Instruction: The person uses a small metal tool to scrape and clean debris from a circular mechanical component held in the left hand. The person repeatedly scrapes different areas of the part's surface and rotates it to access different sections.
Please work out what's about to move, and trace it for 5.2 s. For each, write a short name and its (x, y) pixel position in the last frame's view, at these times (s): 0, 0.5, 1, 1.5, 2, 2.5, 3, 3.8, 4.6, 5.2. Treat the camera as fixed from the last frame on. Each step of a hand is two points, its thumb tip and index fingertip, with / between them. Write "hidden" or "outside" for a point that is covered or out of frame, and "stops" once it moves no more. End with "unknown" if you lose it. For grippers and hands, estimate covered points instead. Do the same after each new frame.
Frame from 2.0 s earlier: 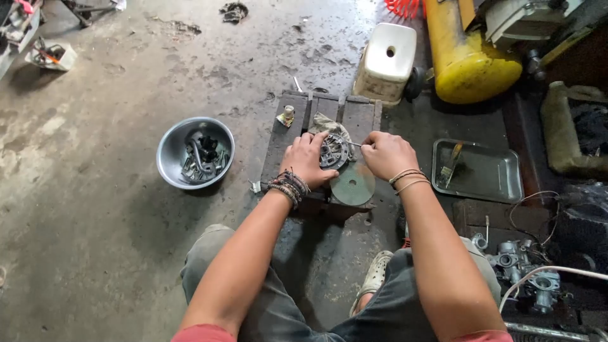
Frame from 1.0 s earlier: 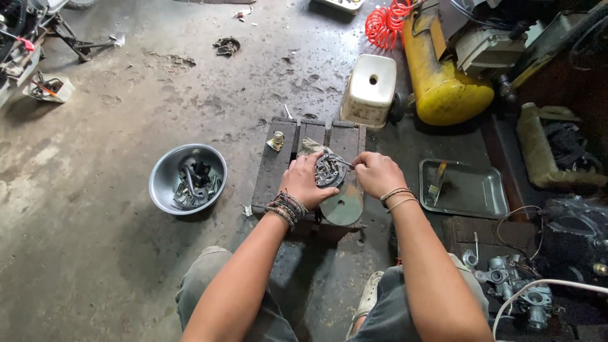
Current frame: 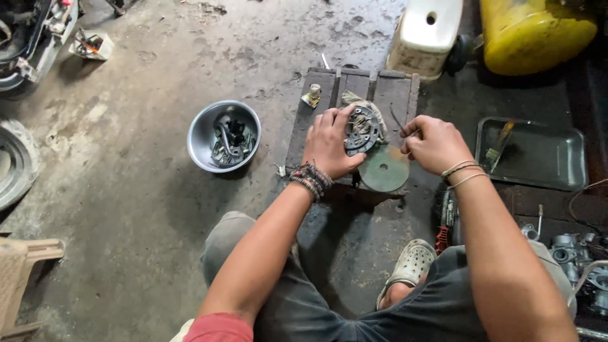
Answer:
round dark metal clutch plate: (357, 130) (363, 138) (367, 135) (362, 149) (349, 132) (348, 119) (373, 125) (372, 139) (366, 141) (365, 141)
thin metal scraping pick: (404, 131) (411, 141) (413, 123) (396, 127) (420, 125) (453, 91) (426, 86) (426, 104) (423, 101) (411, 103)
left hand: (361, 156)/(352, 106) (365, 167)/(357, 101) (380, 160)/(346, 94) (363, 143)/(360, 135) (347, 119)/(345, 117) (339, 106)/(339, 102) (369, 110)/(367, 109) (370, 118)/(368, 120) (365, 123)/(365, 124) (368, 125)/(369, 126)
right hand: (411, 141)/(401, 139) (422, 148)/(414, 143) (406, 127)/(404, 119) (388, 136)/(384, 135) (431, 119)/(415, 117) (456, 85)/(446, 81) (426, 85)/(423, 78) (413, 104)/(408, 102) (420, 101)/(410, 101) (403, 107)/(395, 106)

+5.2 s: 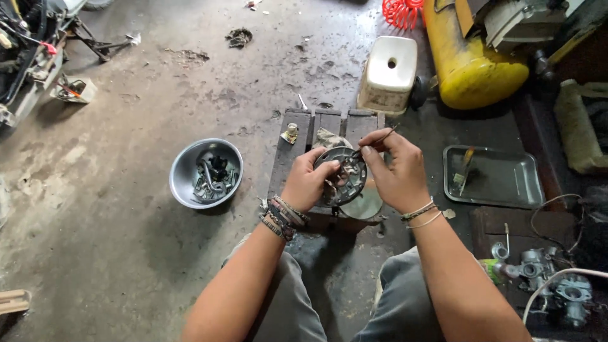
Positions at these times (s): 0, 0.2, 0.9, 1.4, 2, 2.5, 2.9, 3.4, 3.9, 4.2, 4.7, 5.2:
round dark metal clutch plate: (339, 176) (341, 180) (342, 169) (339, 159) (333, 156) (333, 157) (332, 164) (333, 162) (327, 158) (329, 161) (337, 166) (335, 162)
thin metal scraping pick: (374, 143) (377, 144) (376, 135) (372, 125) (357, 129) (358, 128) (357, 134) (365, 128) (367, 129) (362, 133) (363, 132) (374, 136)
left hand: (340, 162)/(341, 162) (342, 166)/(342, 165) (351, 158)/(351, 157) (341, 146)/(339, 146) (332, 139)/(333, 140) (332, 141)/(335, 141) (332, 145)/(333, 144) (329, 142)/(332, 141) (321, 136)/(324, 136) (316, 135)/(317, 136) (335, 145)/(337, 145) (317, 138)/(319, 140)
right hand: (368, 146)/(361, 145) (370, 148)/(364, 148) (370, 137)/(364, 137) (366, 127)/(360, 125) (351, 130)/(346, 132) (354, 128)/(348, 133) (352, 131)/(347, 137) (354, 130)/(349, 132) (359, 131)/(352, 134) (357, 129)/(352, 133) (354, 133)/(351, 135) (359, 133)/(357, 133)

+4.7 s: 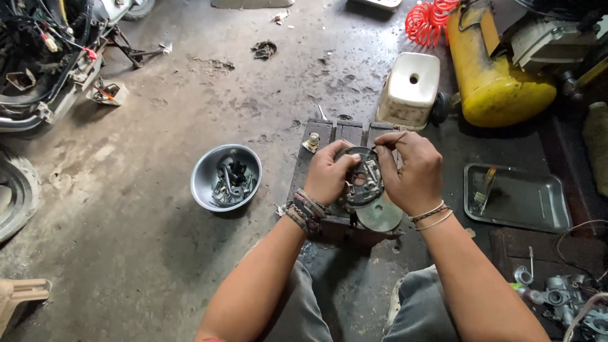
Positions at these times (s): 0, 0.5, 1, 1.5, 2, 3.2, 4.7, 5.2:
thin metal scraping pick: (389, 143) (401, 148) (401, 146) (408, 142) (400, 147) (391, 154) (391, 153) (394, 150)
left hand: (358, 155)/(361, 155) (340, 147)/(342, 149) (359, 156)/(361, 156) (356, 153)/(357, 152) (358, 157)/(359, 157) (355, 158)/(356, 158) (353, 159)/(354, 159) (348, 155)/(349, 157)
right hand: (380, 144)/(376, 145) (385, 144)/(383, 144) (388, 146)/(385, 147) (395, 143)/(391, 144) (392, 149)/(387, 148) (382, 151)/(378, 154) stops

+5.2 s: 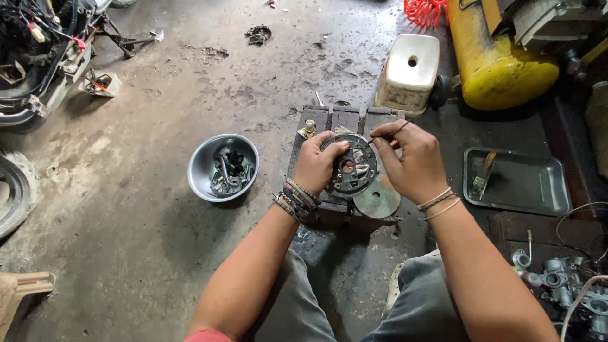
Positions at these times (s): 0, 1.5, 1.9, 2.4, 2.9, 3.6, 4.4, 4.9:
round dark metal clutch plate: (350, 165) (351, 157) (350, 159) (353, 161) (353, 147) (352, 145) (351, 144) (358, 151)
thin metal scraping pick: (389, 134) (390, 130) (389, 132) (392, 125) (395, 121) (398, 125) (411, 120) (398, 124)
left hand: (343, 141)/(345, 143) (353, 139)/(355, 139) (350, 141)/(351, 143) (350, 141)/(352, 141) (350, 133)/(350, 129) (356, 131)/(348, 131) (345, 126)/(347, 130) (358, 135)/(357, 131)
right hand: (378, 138)/(374, 137) (379, 133)/(374, 132) (381, 133)/(375, 132) (383, 131)/(378, 129) (390, 123)/(381, 122) (387, 125)/(380, 127) (399, 123)/(392, 123) (388, 124)/(382, 125)

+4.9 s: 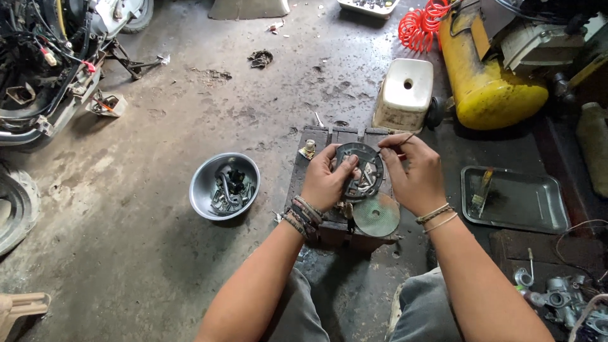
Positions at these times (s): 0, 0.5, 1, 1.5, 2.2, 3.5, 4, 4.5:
round dark metal clutch plate: (357, 171) (357, 171) (359, 174) (363, 181) (357, 185) (346, 169) stops
thin metal scraping pick: (394, 145) (394, 144) (390, 147) (395, 144) (393, 147) (387, 162) (398, 160) (395, 157)
left hand: (356, 156)/(356, 152) (353, 156)/(354, 153) (358, 160)/(359, 154) (367, 169)/(366, 164) (351, 178)/(347, 171) (352, 160)/(341, 160) stops
right hand: (385, 146)/(379, 147) (386, 141)/(378, 143) (376, 145)/(369, 147) (384, 141)/(379, 141) (384, 149)/(377, 149) (372, 161)/(371, 160) (378, 163)/(378, 161) (376, 157)/(372, 155)

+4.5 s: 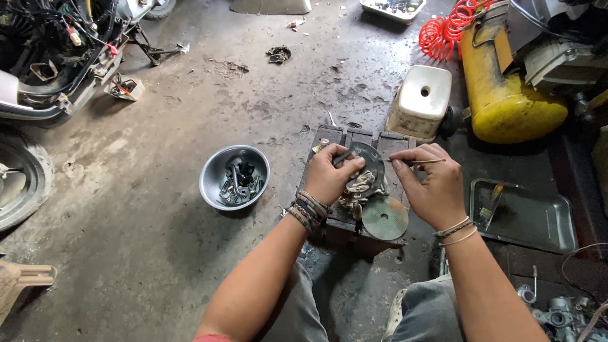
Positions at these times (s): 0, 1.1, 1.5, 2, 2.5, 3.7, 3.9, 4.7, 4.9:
left hand: (365, 161)/(355, 158) (376, 164)/(367, 160) (375, 165)/(365, 160) (371, 166)/(361, 163) (373, 169)/(364, 165) (367, 167)/(357, 164) (373, 164)/(364, 162) (366, 164)/(357, 161) (369, 161)/(359, 158)

